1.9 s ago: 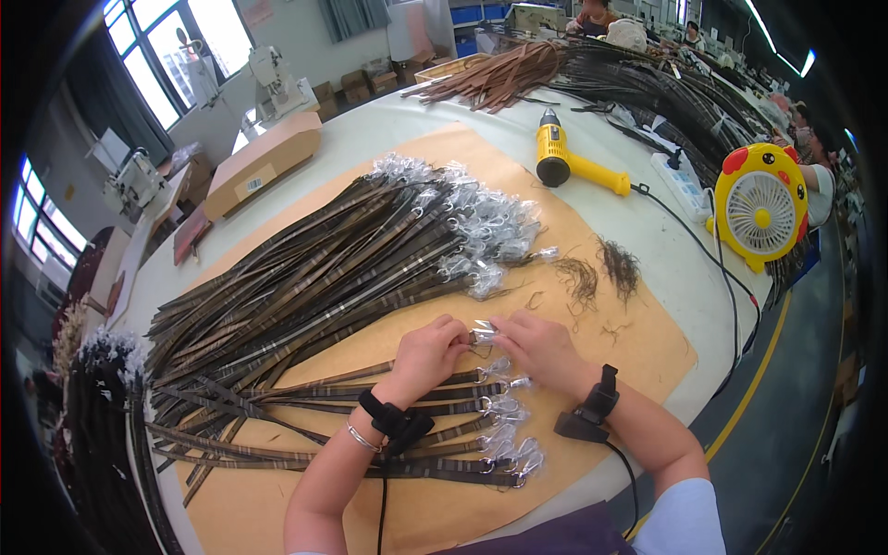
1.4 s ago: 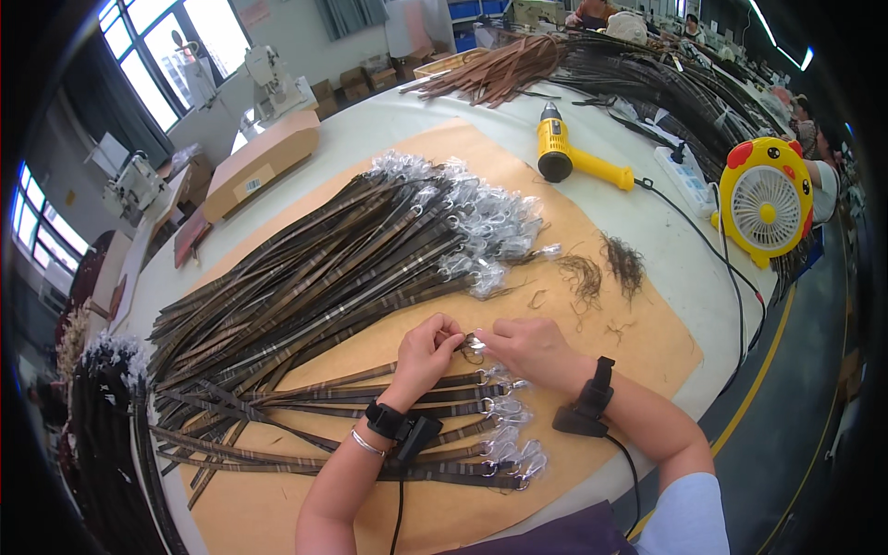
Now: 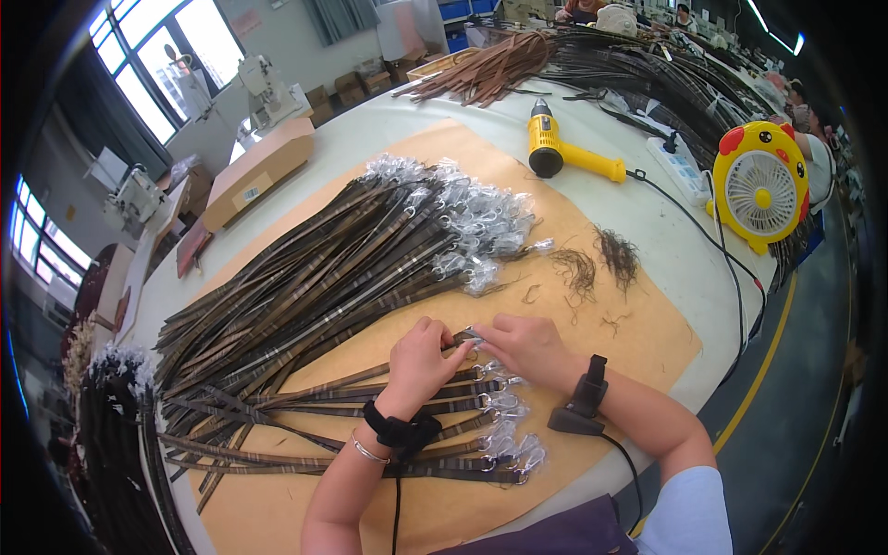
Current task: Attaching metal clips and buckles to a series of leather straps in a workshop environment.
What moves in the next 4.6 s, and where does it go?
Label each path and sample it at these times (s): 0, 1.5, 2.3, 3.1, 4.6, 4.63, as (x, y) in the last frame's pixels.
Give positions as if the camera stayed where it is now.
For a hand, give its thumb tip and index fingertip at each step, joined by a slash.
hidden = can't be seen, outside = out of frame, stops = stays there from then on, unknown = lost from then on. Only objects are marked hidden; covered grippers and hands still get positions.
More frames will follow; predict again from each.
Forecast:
brown striped strap with metal clip: (340, 382) (341, 381) (341, 381) (378, 366) (361, 372) (365, 370)
left hand: (462, 344)/(447, 341) (450, 341)/(445, 339) (429, 345)/(426, 317) (345, 325)/(343, 282) (352, 313)/(356, 286) (353, 314)/(357, 287)
right hand: (484, 349)/(480, 333) (480, 348)/(480, 337) (483, 341)/(480, 329) (473, 337)/(470, 324) stops

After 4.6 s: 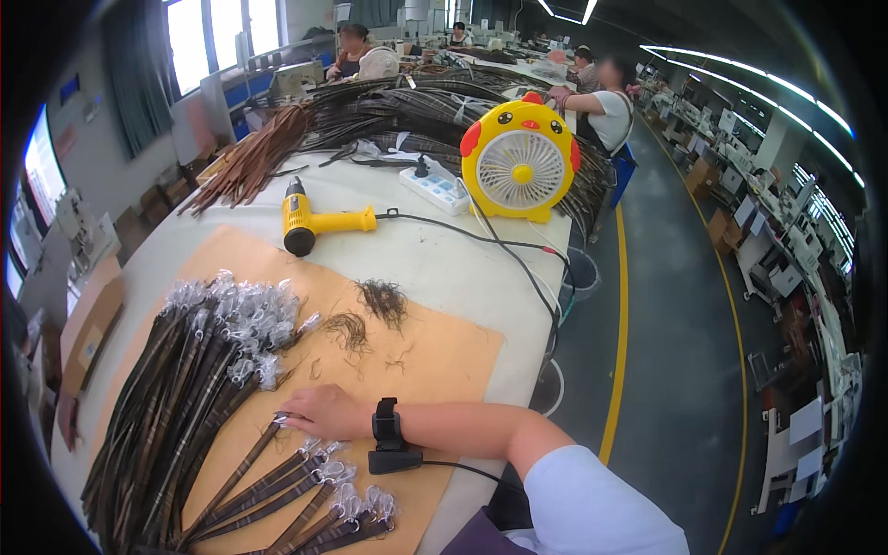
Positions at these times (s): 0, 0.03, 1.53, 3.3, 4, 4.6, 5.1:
small metal thread snips: (284, 418) (285, 416) (298, 410) (294, 433) (316, 375) (329, 339) (306, 404)
brown striped strap with metal clip: (228, 486) (230, 483) (225, 489) (211, 505) (211, 501) (211, 503) (219, 505)
left hand: (153, 439)/(148, 419) (154, 439)/(149, 419) (136, 553)/(131, 541) unknown
right hand: (292, 420)/(292, 412) (292, 420)/(292, 412) (298, 418)/(293, 407) (301, 436)/(293, 421) (307, 379)/(310, 369) (314, 351)/(319, 347) (298, 415)/(294, 398)

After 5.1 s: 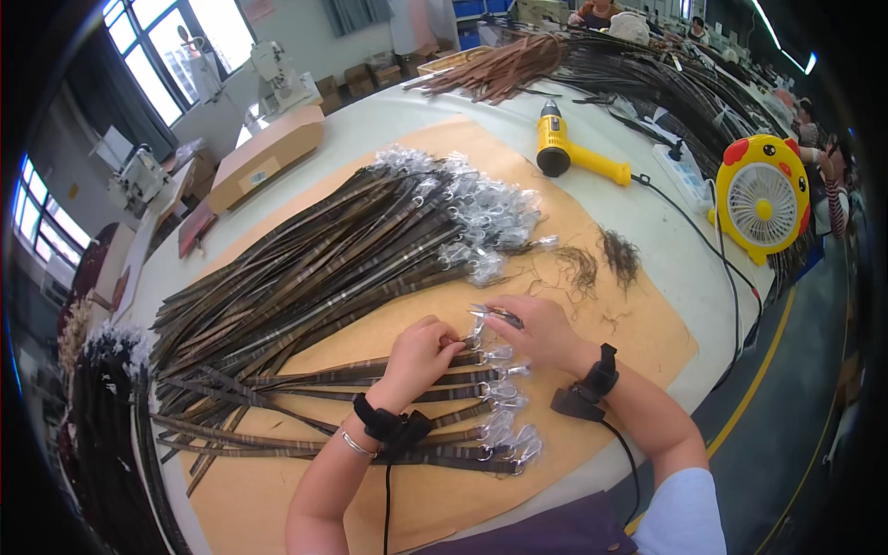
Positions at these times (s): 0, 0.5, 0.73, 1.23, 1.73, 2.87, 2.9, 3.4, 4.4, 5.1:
small metal thread snips: (502, 316) (486, 332) (485, 330) (474, 347) (474, 345) (473, 344) (473, 345) (476, 308) (504, 305) (516, 310)
brown striped strap with metal clip: hidden hidden hidden hidden hidden hidden hidden hidden (314, 331) (319, 367)
left hand: (460, 347)/(453, 337) (462, 342)/(457, 336) (468, 345)/(459, 337) (460, 338)/(456, 336) (456, 336)/(454, 337) (454, 329)/(452, 333) (453, 326)/(452, 330) (444, 345)/(441, 328) (396, 304)/(391, 291) (416, 332)/(415, 330)
right hand: (490, 323)/(491, 305) (480, 345)/(478, 321) (479, 338)/(477, 321) (485, 356)/(481, 342) (482, 356)/(483, 344) (479, 353)/(483, 346) (478, 351)/(481, 344) (483, 313)/(486, 304) (500, 313)/(506, 308) (507, 310)/(507, 305)

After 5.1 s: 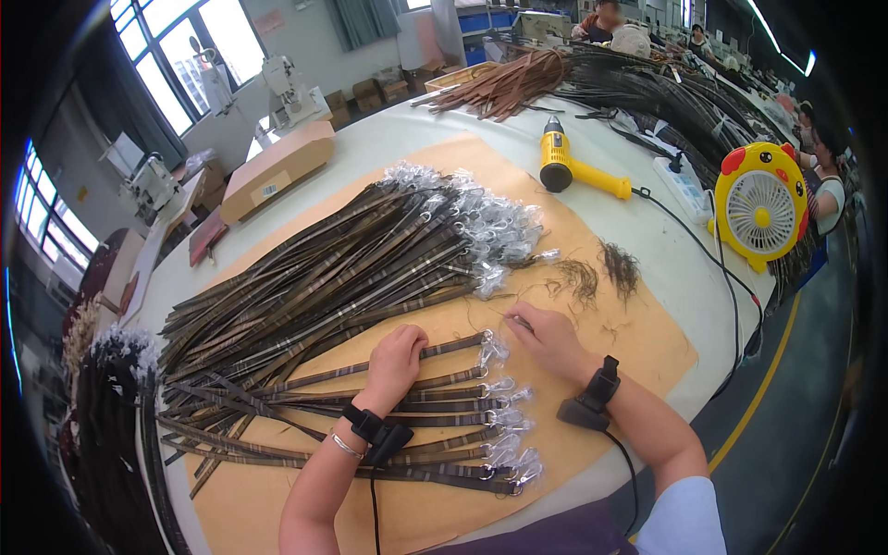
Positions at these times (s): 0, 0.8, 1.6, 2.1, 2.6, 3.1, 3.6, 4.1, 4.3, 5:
small metal thread snips: (520, 322) (503, 332) (490, 332) (483, 339) (482, 342) (493, 335) (483, 342) (485, 341) (484, 337) (481, 344)
left hand: (423, 343)/(422, 341) (471, 342)/(466, 340) (468, 340)/(462, 339) stops
right hand: (511, 323)/(512, 318) (495, 339)/(498, 332) (495, 339)/(500, 329) (489, 349)/(494, 340) (500, 350)/(496, 345) (495, 345)/(494, 337) (489, 352)/(495, 346) (488, 352)/(490, 347) (486, 347)/(485, 339) (491, 352)/(494, 344)

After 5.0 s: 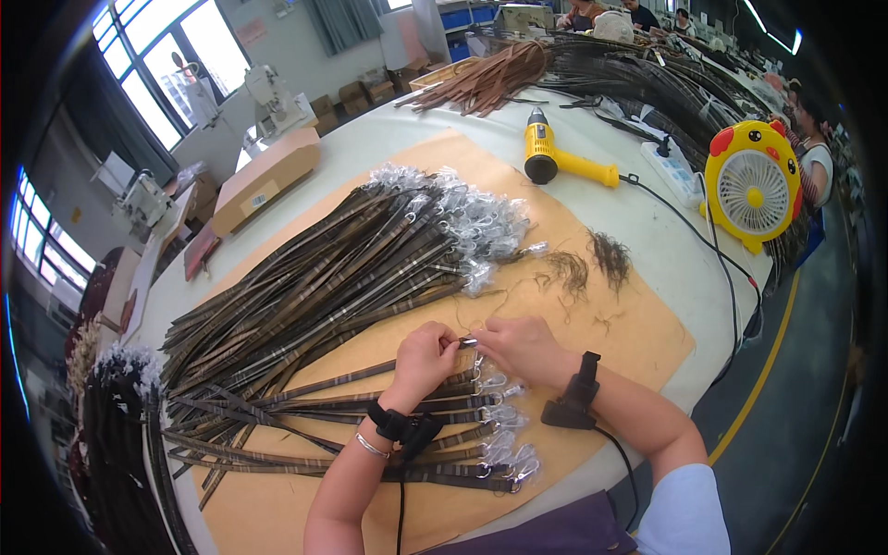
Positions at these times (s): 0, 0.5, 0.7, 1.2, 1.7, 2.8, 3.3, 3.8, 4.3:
small metal thread snips: (472, 341) (470, 339) (492, 317) (483, 317) (488, 318) (470, 333) (469, 335) (473, 327) (465, 339)
left hand: (457, 343)/(451, 340) (453, 338)/(447, 336) (418, 327)/(411, 321) (449, 347)/(441, 335) (444, 338)/(440, 330) (456, 345)/(454, 331) (452, 338)/(453, 332) (450, 335)/(448, 332) (446, 337)/(445, 333)
right hand: (482, 349)/(484, 340) (478, 348)/(484, 344) (482, 330)/(484, 322) (483, 324)/(485, 318) (475, 325)/(479, 308) (476, 345)/(484, 340) (477, 346)/(478, 337) (477, 336)/(476, 331) (473, 348)/(471, 337)

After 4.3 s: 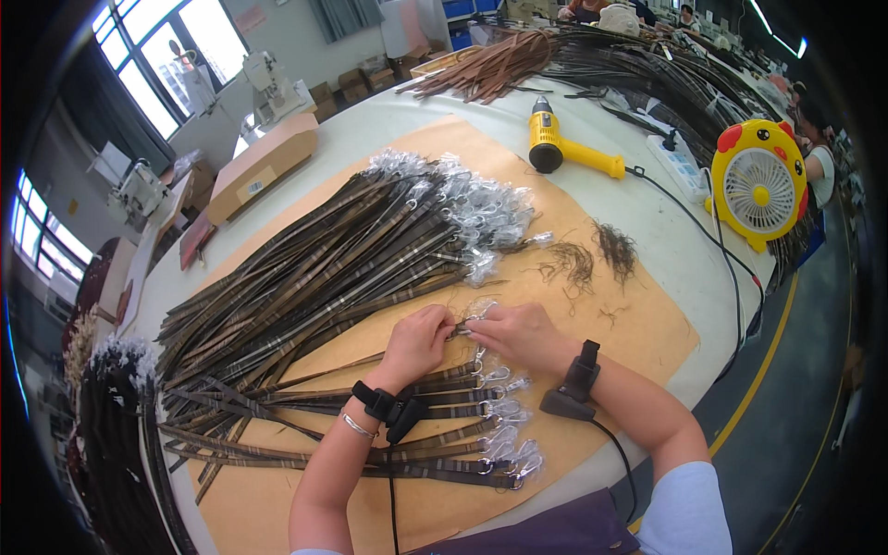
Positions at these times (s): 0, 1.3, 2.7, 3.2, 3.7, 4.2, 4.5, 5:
small metal thread snips: (468, 330) (574, 267) (467, 352) (465, 342) (454, 345) (534, 261) (519, 281) (482, 316)
brown striped strap with metal clip: (334, 369) (328, 384) (332, 383) (329, 382) (329, 382) (322, 397) stops
left hand: (448, 328)/(447, 324) (414, 375)/(421, 368) (441, 356)/(433, 344) (443, 355)/(435, 345) (441, 354)/(435, 344) (439, 308)/(433, 297) (430, 320)/(430, 309) (461, 321)/(466, 307)
right hand: (475, 339)/(474, 328) (559, 278)/(554, 270) (478, 354)/(480, 346) (478, 345)/(467, 328) (470, 350)/(460, 340) (522, 266)/(522, 256) (505, 287)/(503, 269) (492, 324)/(489, 310)

